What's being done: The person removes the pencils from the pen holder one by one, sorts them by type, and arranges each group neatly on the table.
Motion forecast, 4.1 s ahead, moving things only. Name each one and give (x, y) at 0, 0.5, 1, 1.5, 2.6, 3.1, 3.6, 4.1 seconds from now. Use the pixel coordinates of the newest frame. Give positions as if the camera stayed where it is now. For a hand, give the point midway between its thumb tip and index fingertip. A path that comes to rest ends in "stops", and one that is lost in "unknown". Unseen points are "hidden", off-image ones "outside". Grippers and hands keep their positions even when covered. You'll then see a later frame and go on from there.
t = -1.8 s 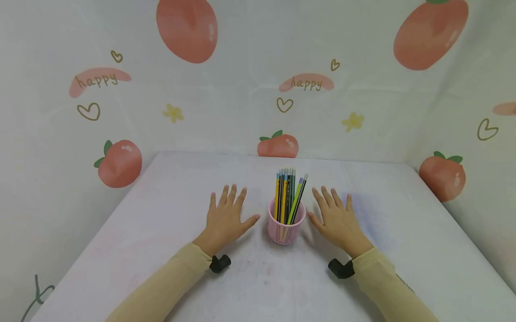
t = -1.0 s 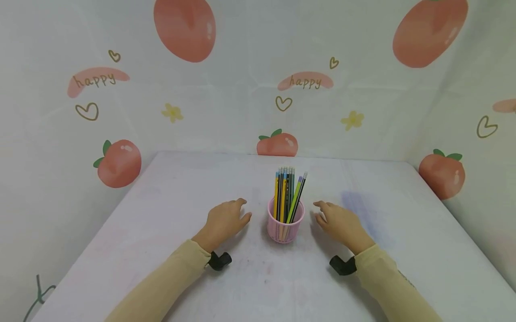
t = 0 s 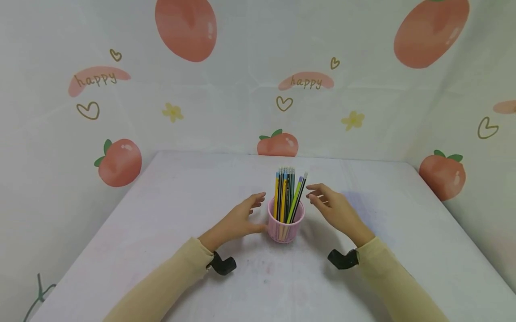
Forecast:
left hand: (265, 212) (270, 216) (272, 220) (276, 220) stops

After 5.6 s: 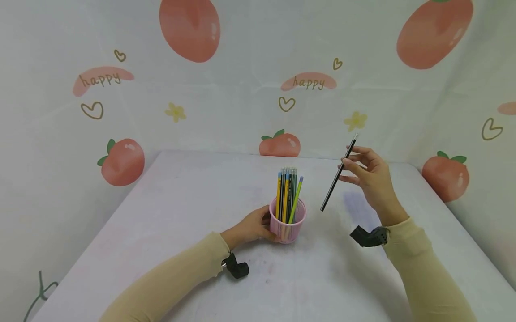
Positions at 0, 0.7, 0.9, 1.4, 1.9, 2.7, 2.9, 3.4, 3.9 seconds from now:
black and silver striped pencil: (339, 173) (316, 213) (316, 216) stops
right hand: (344, 157) (315, 196) (314, 200) (311, 202) (311, 202) (308, 179) (305, 178) (297, 182) (283, 189)

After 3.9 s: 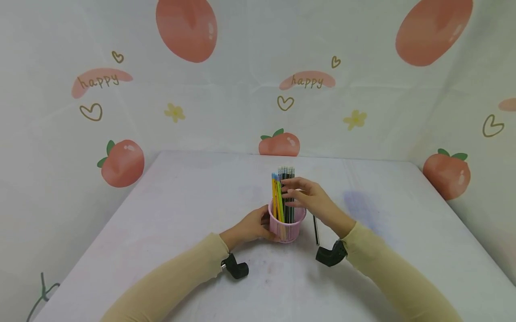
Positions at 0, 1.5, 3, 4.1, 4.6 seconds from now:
black and silver striped pencil: hidden (292, 194) (289, 195) (316, 162) (333, 175)
right hand: (282, 188) (290, 170) (286, 186) (320, 146) (335, 156)

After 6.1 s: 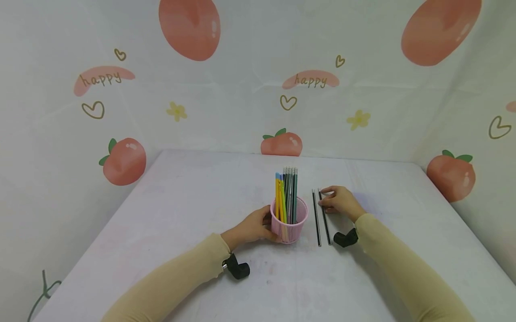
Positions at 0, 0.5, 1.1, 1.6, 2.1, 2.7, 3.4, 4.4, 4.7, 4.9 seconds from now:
right hand: (319, 199) (319, 199) (318, 199) (319, 198) (320, 186) (298, 169) (298, 173) (287, 180) (302, 169) (305, 170)

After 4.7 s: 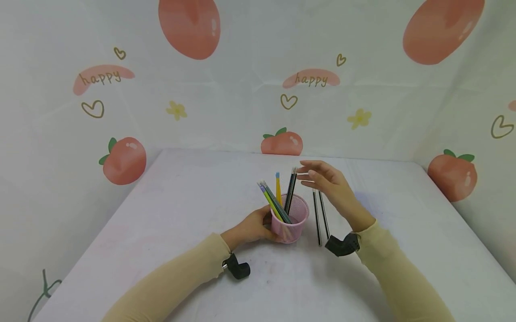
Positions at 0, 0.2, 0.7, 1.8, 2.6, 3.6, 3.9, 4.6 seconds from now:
black and silver striped pencil: (292, 191) (292, 191) (292, 191) (294, 189) (311, 169) (336, 191) (336, 203) (333, 214)
right hand: (302, 169) (305, 169) (294, 185) (294, 187) (318, 157) (337, 167) (333, 180) (328, 195)

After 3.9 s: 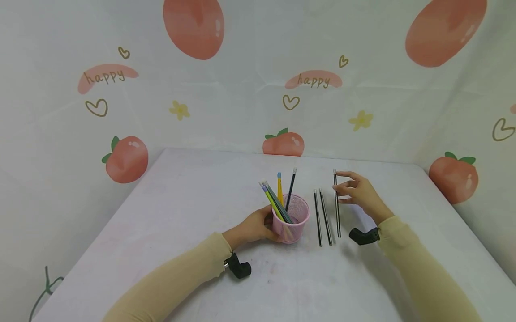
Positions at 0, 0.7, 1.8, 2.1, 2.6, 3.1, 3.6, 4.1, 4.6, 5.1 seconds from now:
black and silver striped pencil: (337, 203) (334, 214) stops
right hand: (334, 180) (329, 195) (327, 198) (326, 197) (327, 198) (327, 198) (327, 197) (332, 178) (321, 163) (303, 172)

